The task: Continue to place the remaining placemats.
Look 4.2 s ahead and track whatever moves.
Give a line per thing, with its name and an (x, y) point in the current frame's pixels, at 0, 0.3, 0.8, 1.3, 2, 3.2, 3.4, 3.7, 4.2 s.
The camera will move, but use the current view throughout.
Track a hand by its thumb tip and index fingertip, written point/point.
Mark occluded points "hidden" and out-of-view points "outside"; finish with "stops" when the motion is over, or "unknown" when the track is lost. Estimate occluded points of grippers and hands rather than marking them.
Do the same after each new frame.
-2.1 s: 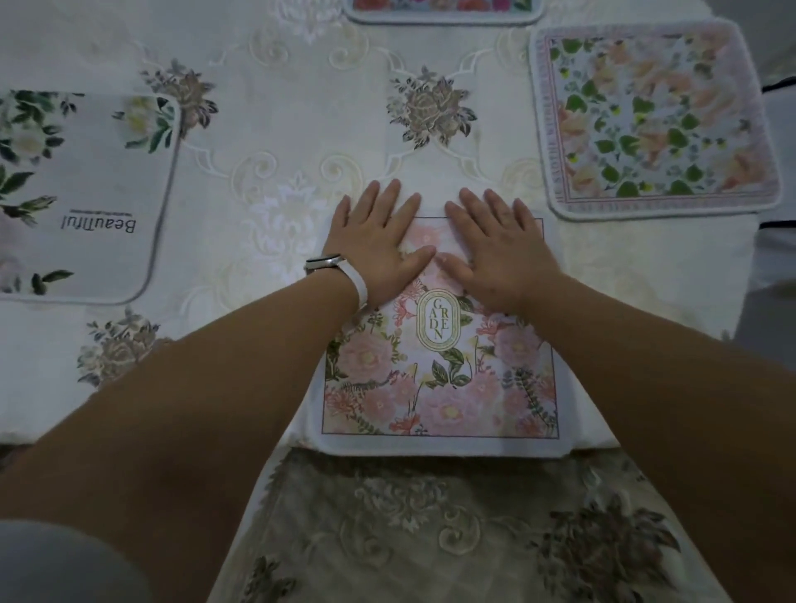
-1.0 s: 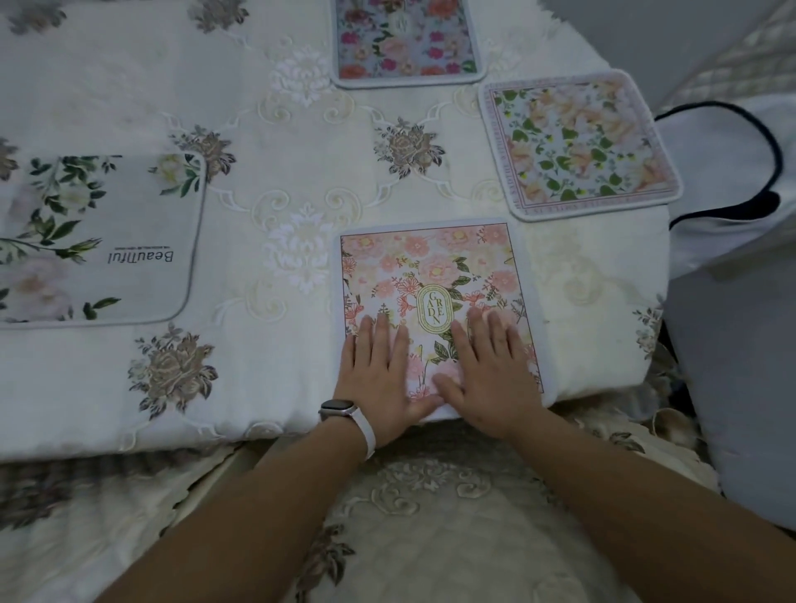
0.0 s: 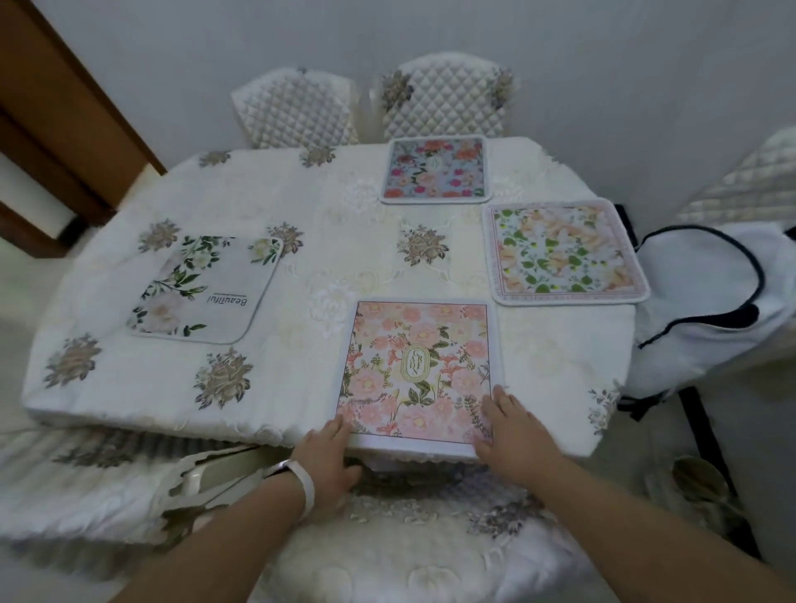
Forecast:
white floral placemat with "Beautiful" text: (205, 286) (205, 286) (205, 286) (205, 286) (205, 286) (207, 287) (210, 288) (205, 291) (175, 355)
left hand: (360, 464)/(349, 414) (326, 443)/(318, 415) (133, 522)/(135, 492) outside outside (128, 306)/(124, 295) (142, 292)/(137, 284) (132, 305)/(136, 293) (85, 376)/(88, 358)
right hand: (471, 436)/(486, 397) (449, 396)/(454, 371) (253, 445)/(263, 407) (47, 539)/(86, 489) (66, 448)/(102, 418) (219, 311)/(254, 299) (228, 306)/(259, 300) (226, 323)/(245, 309) (194, 392)/(221, 365)

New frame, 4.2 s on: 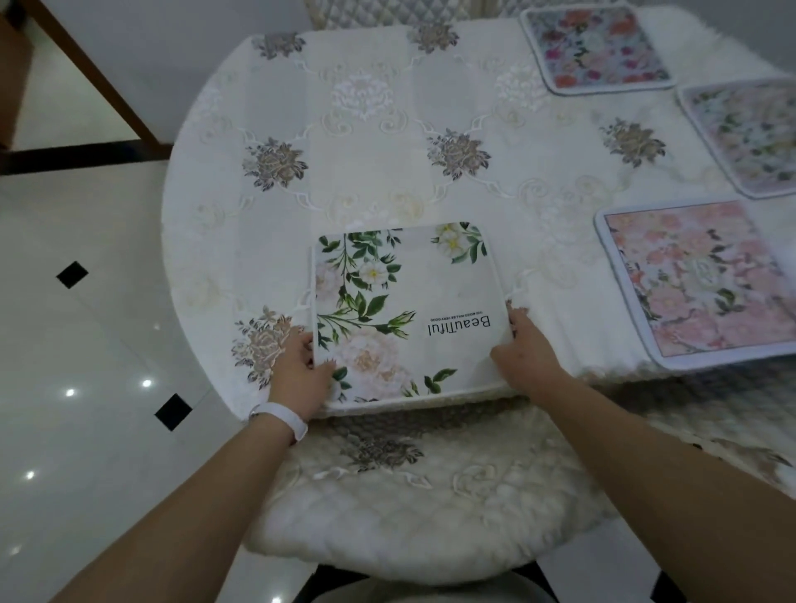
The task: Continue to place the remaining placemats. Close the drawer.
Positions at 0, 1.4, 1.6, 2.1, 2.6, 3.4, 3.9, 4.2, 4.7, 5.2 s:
left hand: (332, 361)/(326, 338) (391, 268)/(375, 233) (378, 265)/(350, 235) (389, 353)/(360, 305) (412, 410)/(398, 339) (346, 382)/(337, 368) (363, 367)/(350, 331) (380, 393)/(352, 353) outside/(188, 583) outside
right hand: (497, 350)/(497, 313) (406, 274)/(406, 237) (424, 270)/(435, 233) (436, 346)/(459, 297) (420, 407)/(422, 340) (518, 372)/(522, 364) (476, 337)/(475, 299) (498, 345)/(464, 303) (316, 501)/(296, 443) outside

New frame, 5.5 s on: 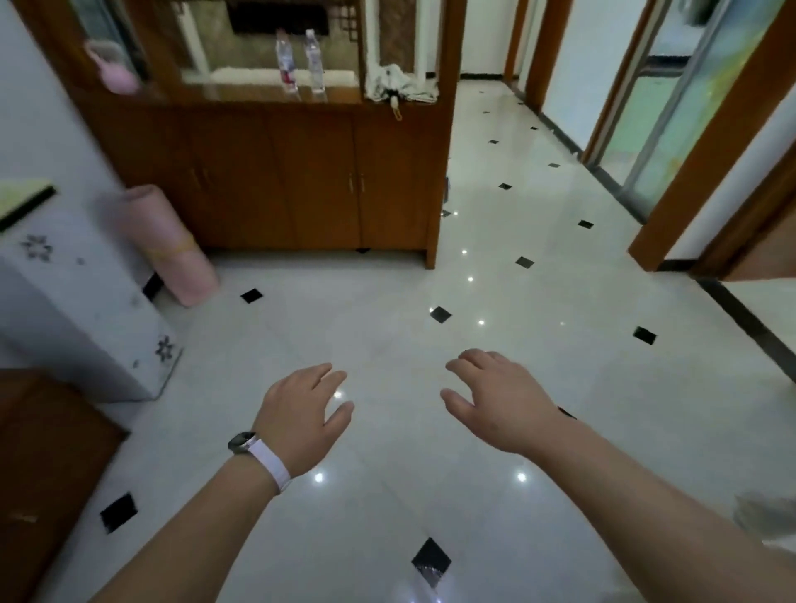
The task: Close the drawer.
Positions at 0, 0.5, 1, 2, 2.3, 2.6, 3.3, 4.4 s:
left hand: (347, 406)/(339, 386) (181, 406)/(176, 398) (82, 367)/(64, 374) outside outside outside outside outside
right hand: (444, 387)/(447, 362) (269, 348)/(273, 335) (149, 308)/(148, 303) outside outside outside outside outside

